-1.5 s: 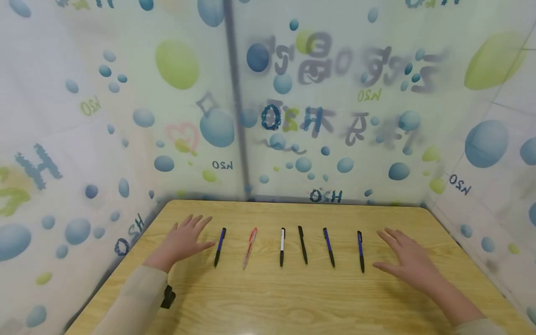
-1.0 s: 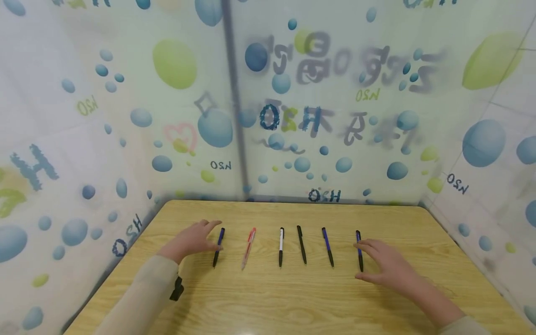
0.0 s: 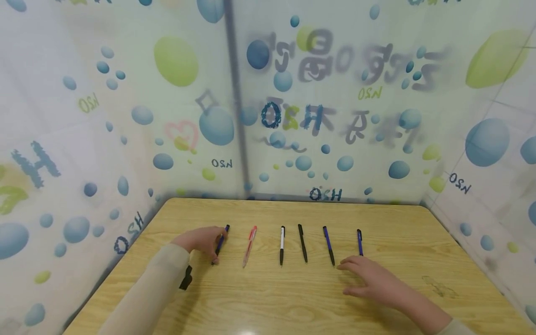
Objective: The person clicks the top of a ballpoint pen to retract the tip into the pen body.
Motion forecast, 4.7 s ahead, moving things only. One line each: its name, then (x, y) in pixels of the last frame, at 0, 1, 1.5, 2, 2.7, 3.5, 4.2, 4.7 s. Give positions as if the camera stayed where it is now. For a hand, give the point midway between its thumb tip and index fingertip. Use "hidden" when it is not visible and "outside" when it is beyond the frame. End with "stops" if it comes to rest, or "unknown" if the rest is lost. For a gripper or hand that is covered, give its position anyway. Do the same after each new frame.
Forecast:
blue and black ballpoint pen: (221, 243) (227, 241) (237, 234) (247, 234) (268, 235) (288, 236) (296, 239) (299, 233)
left hand: (219, 251) (219, 249) (226, 242) (239, 240) (261, 243) (281, 252) (293, 253) (297, 246)
right hand: (334, 280) (311, 261) (293, 252) (288, 239) (285, 226) (290, 219) (292, 219) (295, 214)

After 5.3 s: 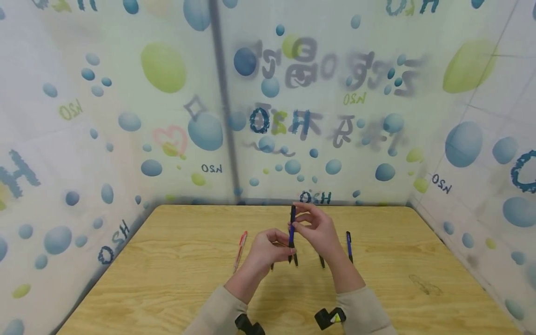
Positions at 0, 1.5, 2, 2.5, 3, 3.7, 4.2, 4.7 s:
blue and black ballpoint pen: (291, 234) (245, 224) (227, 230) (218, 238) (212, 245) (213, 248) (217, 249) (221, 245)
left hand: (290, 245) (249, 228) (230, 235) (217, 245) (208, 253) (209, 257) (213, 253) (231, 250)
right hand: (288, 215) (297, 229) (308, 246) (321, 259) (329, 271) (330, 277) (321, 268) (306, 264)

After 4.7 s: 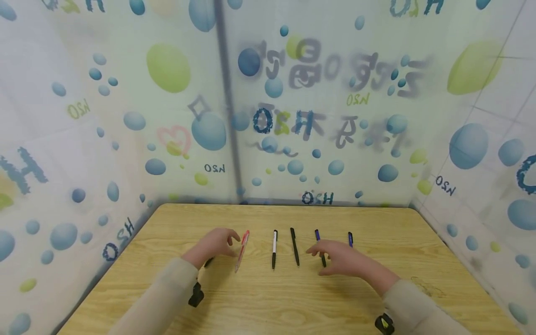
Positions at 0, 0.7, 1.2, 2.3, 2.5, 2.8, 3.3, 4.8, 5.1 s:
pink ballpoint pen: (243, 250) (245, 247) (251, 249) (279, 230) (284, 229) (291, 230) stops
left hand: (234, 249) (242, 259) (242, 259) (269, 243) (274, 241) (282, 242) (287, 245) stops
right hand: (308, 264) (297, 270) (293, 268) (291, 228) (295, 221) (296, 219) stops

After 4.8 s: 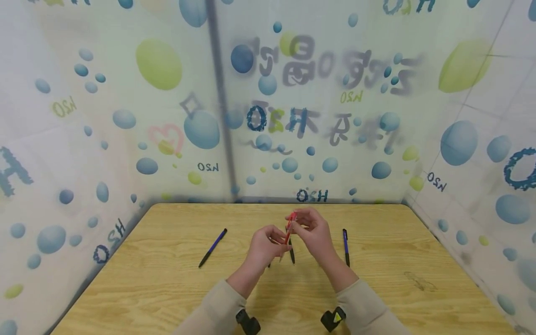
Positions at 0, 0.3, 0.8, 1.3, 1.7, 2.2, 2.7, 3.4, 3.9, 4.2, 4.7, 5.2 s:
pink ballpoint pen: (288, 233) (293, 231) (291, 229) (278, 230) (258, 235) (242, 241) (240, 244) (239, 245) (244, 243) stops
left hand: (284, 243) (285, 242) (278, 238) (267, 240) (254, 248) (243, 250) (240, 253) (239, 253) (248, 244) (261, 246) (270, 254) (273, 256)
right hand: (286, 217) (288, 215) (287, 215) (289, 229) (293, 242) (298, 260) (303, 270) (304, 275) (302, 269) (298, 269) (294, 273) (294, 275)

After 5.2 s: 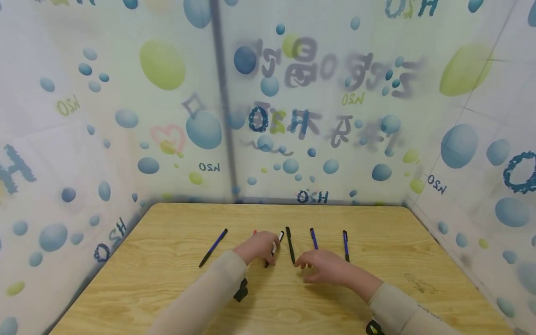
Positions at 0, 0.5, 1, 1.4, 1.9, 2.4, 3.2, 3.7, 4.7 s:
white and black ballpoint pen: (275, 248) (273, 254) (277, 249) (282, 244) (283, 232) (287, 230) (291, 226) (293, 226) (296, 224)
left hand: (273, 256) (266, 263) (268, 257) (273, 251) (277, 240) (284, 238) (287, 236) stops
right hand: (295, 275) (294, 269) (294, 253) (295, 241) (292, 228) (289, 214) (289, 210) (291, 211) (295, 207)

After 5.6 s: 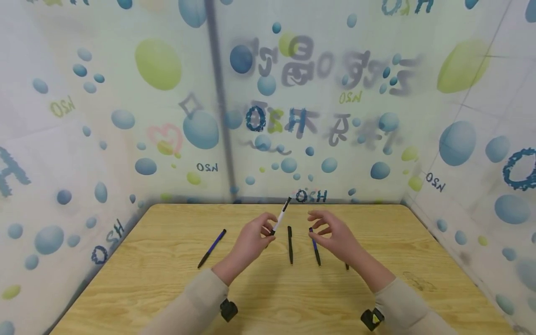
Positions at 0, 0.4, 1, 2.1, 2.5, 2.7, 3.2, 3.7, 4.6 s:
white and black ballpoint pen: (277, 223) (272, 225) (269, 237) (267, 245) stops
left hand: (273, 231) (270, 234) (267, 244) (265, 253) (266, 253) (266, 252) (264, 250) (260, 252) (260, 258)
right hand: (304, 224) (302, 237) (303, 258) (300, 272) (299, 271) (300, 268) (295, 255) (289, 249) (280, 252)

